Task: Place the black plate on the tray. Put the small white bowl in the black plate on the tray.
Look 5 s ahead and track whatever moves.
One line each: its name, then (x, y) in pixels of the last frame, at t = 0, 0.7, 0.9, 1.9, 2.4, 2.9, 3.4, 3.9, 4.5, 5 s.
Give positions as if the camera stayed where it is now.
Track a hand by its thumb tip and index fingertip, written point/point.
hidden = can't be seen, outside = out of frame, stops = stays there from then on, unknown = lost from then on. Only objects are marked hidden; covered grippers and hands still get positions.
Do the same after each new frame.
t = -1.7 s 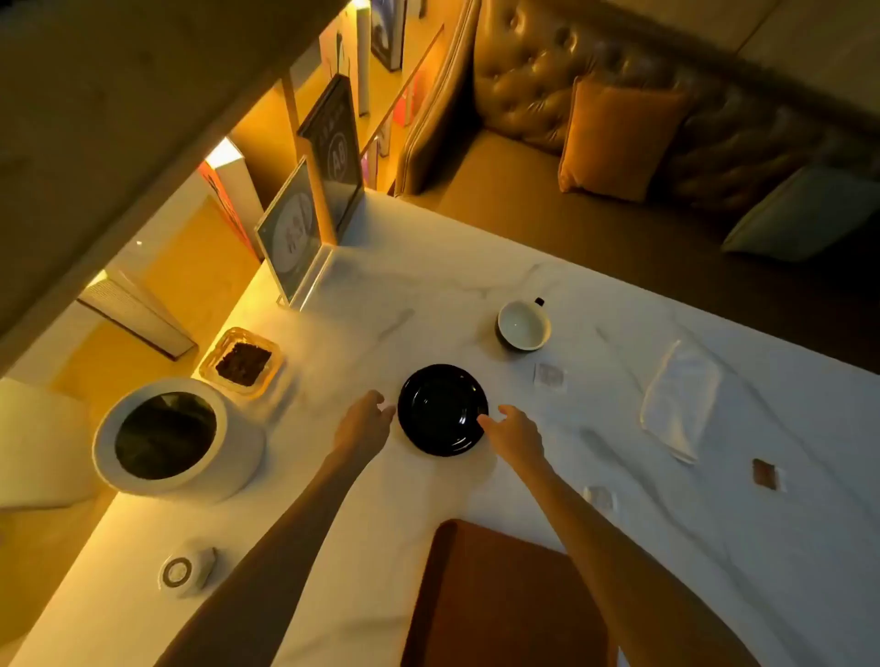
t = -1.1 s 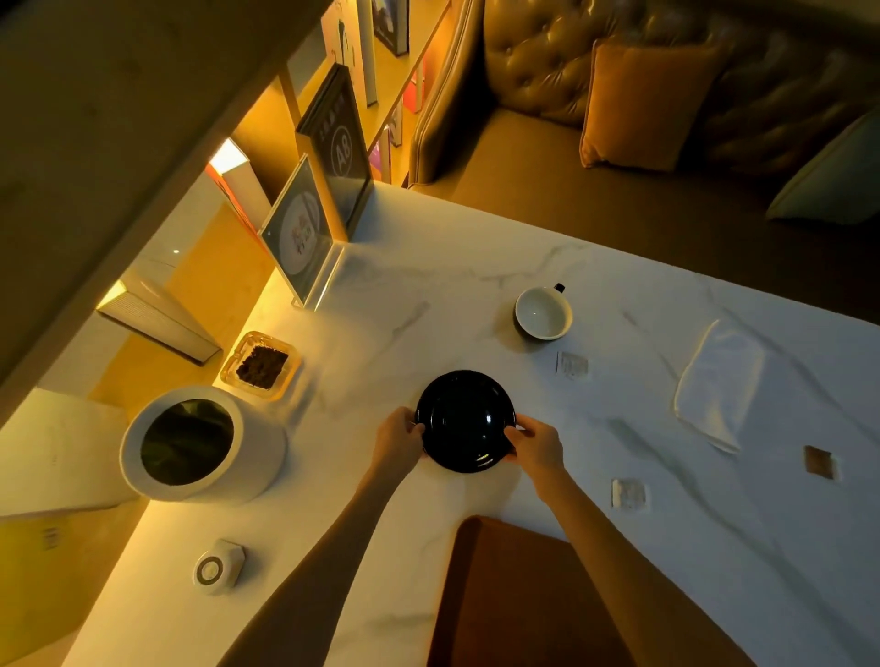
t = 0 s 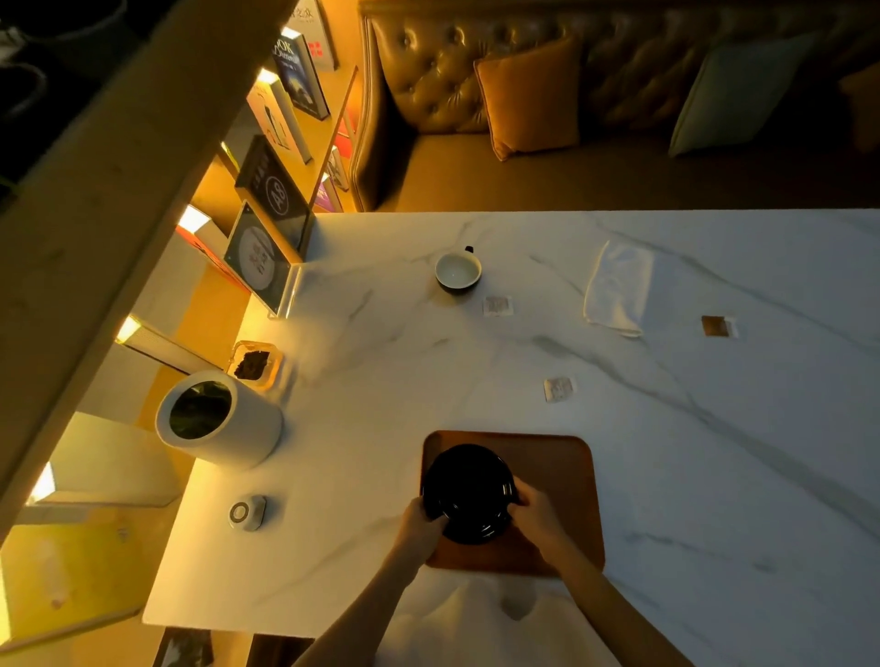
small white bowl with black handle: (458, 271) (458, 271) (458, 271) (458, 271) (458, 271) (458, 271) (458, 271) (458, 271) (458, 269) (447, 341)
left hand: (446, 519)/(445, 506) (428, 526)/(432, 494) (436, 541)/(435, 496) (435, 555)/(439, 497) (440, 559)/(436, 503) (453, 533)/(427, 482) (427, 429)/(411, 418) (427, 317)/(424, 327) (441, 271)/(442, 263) (433, 348)/(425, 332)
right hand: (509, 510)/(504, 477) (501, 535)/(503, 486) (501, 551)/(498, 505) (502, 544)/(494, 503) (504, 545)/(494, 504) (512, 513)/(520, 481) (529, 427)/(533, 424) (509, 318)/(507, 331) (471, 272)/(478, 261) (467, 337)/(467, 336)

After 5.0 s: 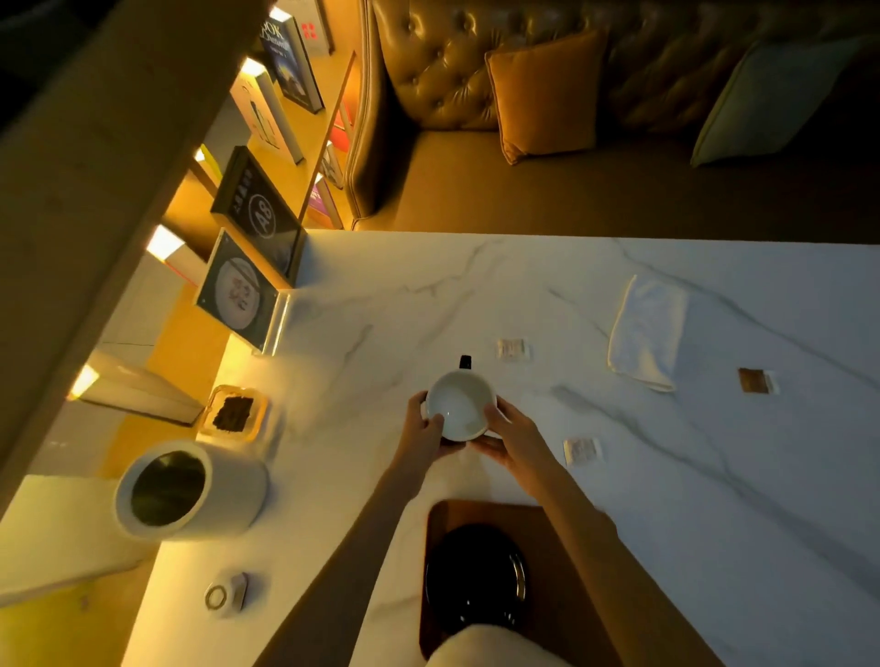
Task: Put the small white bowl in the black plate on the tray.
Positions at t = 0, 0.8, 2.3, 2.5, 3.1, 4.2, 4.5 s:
small white bowl with black handle: (461, 406) (482, 609) (476, 598) (476, 592) stops
left hand: (445, 415)/(435, 394) (467, 634)/(449, 595) (461, 619)/(445, 587) (459, 613)/(444, 582) (462, 607)/(448, 574) (457, 601)/(456, 569) (456, 600)/(455, 571)
right hand: (484, 405)/(483, 397) (510, 622)/(504, 585) (500, 608)/(501, 577) (500, 601)/(503, 571) (507, 596)/(503, 569) stops

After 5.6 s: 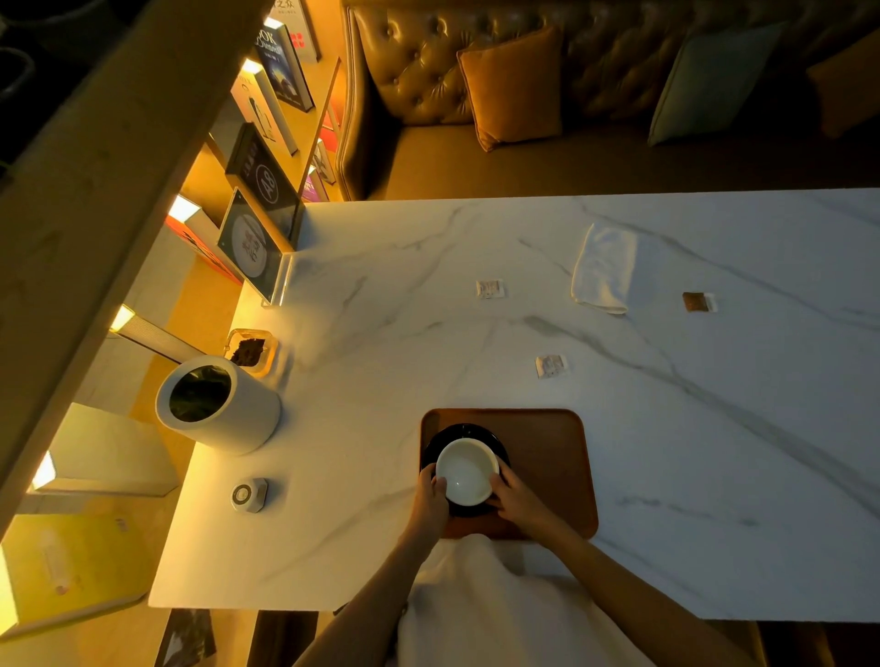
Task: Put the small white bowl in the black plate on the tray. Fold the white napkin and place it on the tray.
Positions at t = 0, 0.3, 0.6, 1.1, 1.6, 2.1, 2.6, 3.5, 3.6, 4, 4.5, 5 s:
white napkin: (604, 267) (604, 267) (604, 267) (604, 267) (604, 267) (604, 267) (604, 267) (573, 289) (573, 265) (626, 170) (621, 107) (583, 193)
left hand: (442, 477)/(438, 464) (443, 477)/(438, 464) (441, 478)/(438, 464) (441, 473)/(432, 464) (427, 431)/(416, 420) (503, 371)/(496, 372) (561, 290)/(564, 294) (581, 245)/(583, 239) (583, 228)/(580, 214) (550, 121)/(556, 127) outside outside
right hand: (489, 471)/(491, 454) (489, 473)/(488, 455) (490, 472)/(489, 455) (495, 466)/(495, 455) (580, 452)/(590, 428) (628, 395)/(629, 396) (618, 302)/(615, 310) (590, 243)/(589, 251) (602, 209)/(601, 211) (808, 9)/(780, 27) outside (853, 49)/(819, 31)

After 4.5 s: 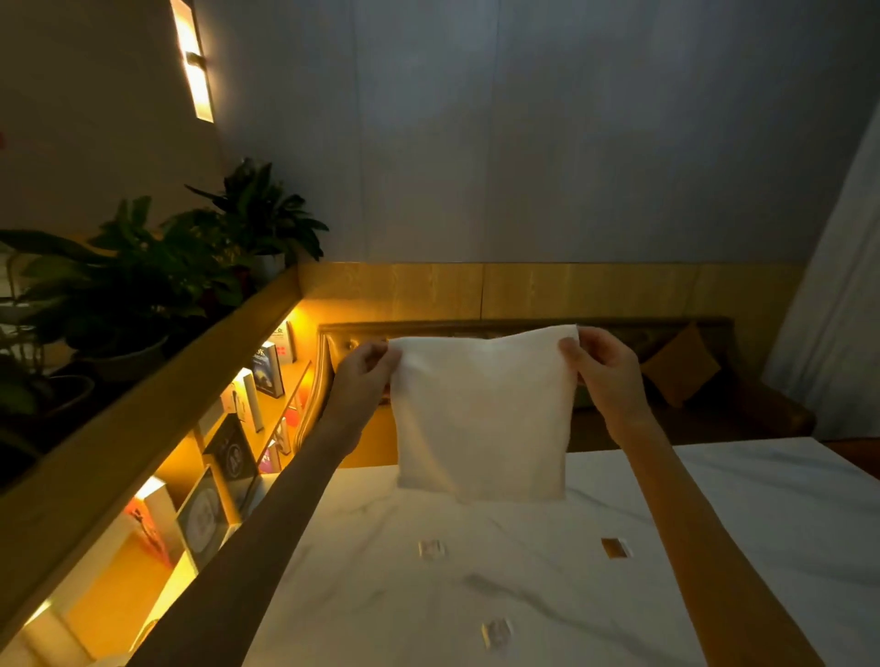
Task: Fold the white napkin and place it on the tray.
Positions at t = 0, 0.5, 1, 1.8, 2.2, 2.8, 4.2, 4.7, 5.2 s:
white napkin: (483, 415) (472, 463) (483, 469) (469, 454) (478, 473) (467, 477) (475, 446) (492, 449) (491, 436)
left hand: (396, 351)/(405, 349) (398, 379)/(404, 380) (463, 385)/(458, 380) (463, 372)/(457, 367) (464, 378)/(465, 377) (471, 386)/(463, 379) (471, 398)/(457, 378) (468, 416)/(471, 393) (456, 412)/(461, 394)
right hand: (566, 341)/(564, 333) (563, 398)/(547, 392) (504, 390)/(487, 379) (476, 378)/(473, 362) (473, 383)/(473, 370) (473, 386)/(473, 373) (465, 357)/(465, 349) (475, 354)/(474, 343) (476, 354)/(475, 341)

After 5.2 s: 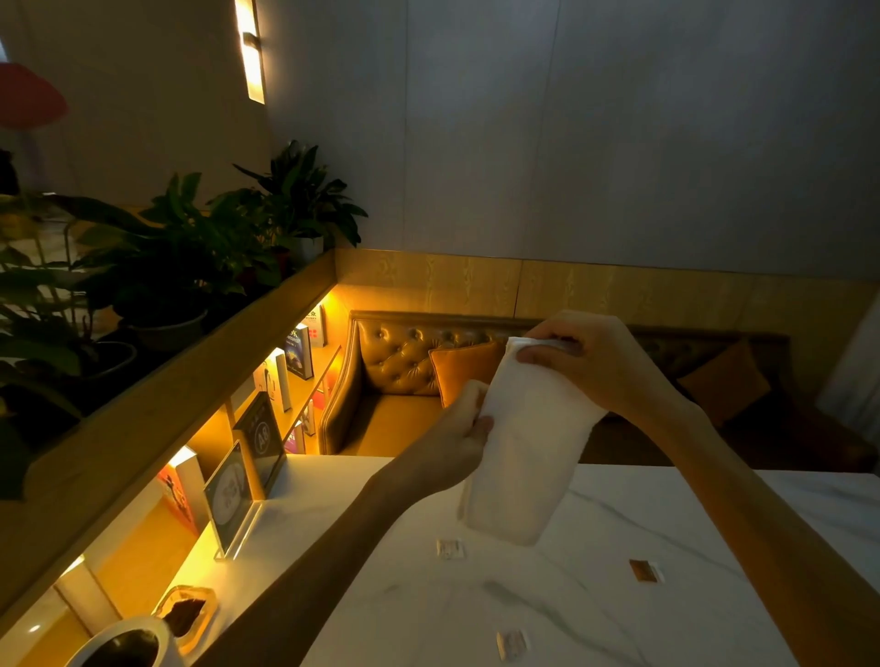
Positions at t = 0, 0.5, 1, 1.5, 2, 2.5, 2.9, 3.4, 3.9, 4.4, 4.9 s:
white napkin: (529, 443) (556, 403) (560, 410) (569, 421) (569, 422) (550, 417) (554, 415) (572, 414) (563, 422) (563, 426) (514, 427)
left hand: (497, 414)/(504, 396) (499, 466)/(501, 432) (484, 453)/(485, 431) (494, 484)/(507, 454) (492, 463)/(496, 451) (459, 449)/(465, 433) (461, 436)/(464, 429) (469, 473)/(475, 451) (458, 469)/(463, 454) (451, 474)/(461, 461) (404, 413)/(404, 410)
right hand: (525, 353)/(524, 340) (584, 312)/(580, 300) (606, 331)/(604, 321) (608, 339)/(605, 329) (614, 345)/(609, 335) (607, 348)/(604, 340) (615, 346)/(613, 338) (616, 343)/(611, 332) (611, 347)/(610, 341) (597, 356)/(593, 347) (597, 369)/(589, 365)

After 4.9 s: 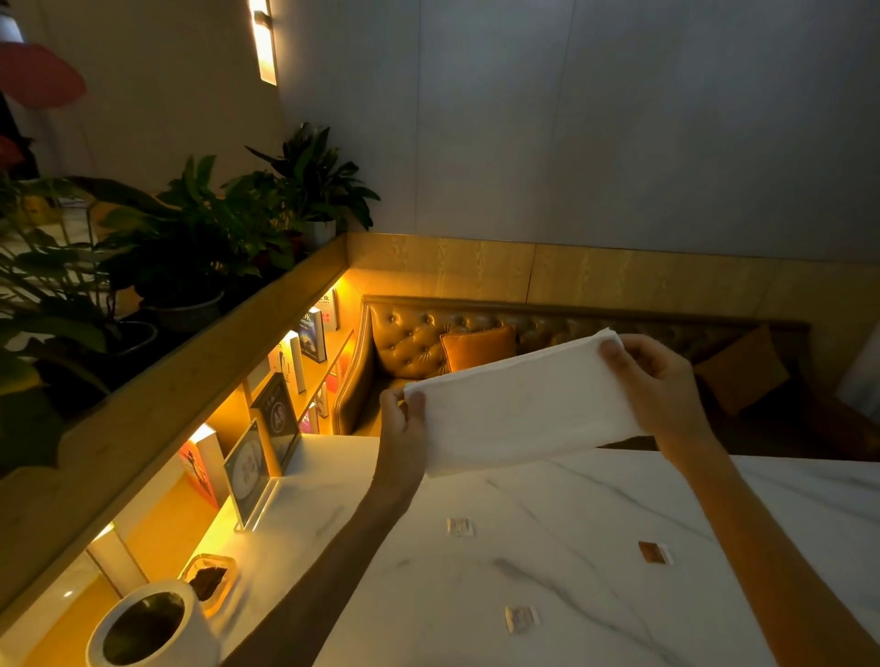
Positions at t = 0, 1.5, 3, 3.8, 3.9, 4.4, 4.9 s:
white napkin: (525, 404) (493, 457) (474, 461) (474, 515) (473, 515) (478, 516) (477, 542)
left hand: (416, 390)/(417, 388) (412, 430)/(409, 429) (474, 454)/(473, 441) (437, 465)/(442, 460) (432, 461)/(433, 457) (439, 474)/(433, 465) (450, 535)/(444, 499)
right hand: (610, 348)/(602, 344) (579, 433)/(578, 439) (469, 478)/(470, 459) (516, 471)/(500, 470) (513, 467)/(500, 472) (519, 470)/(506, 479) (511, 538)/(494, 518)

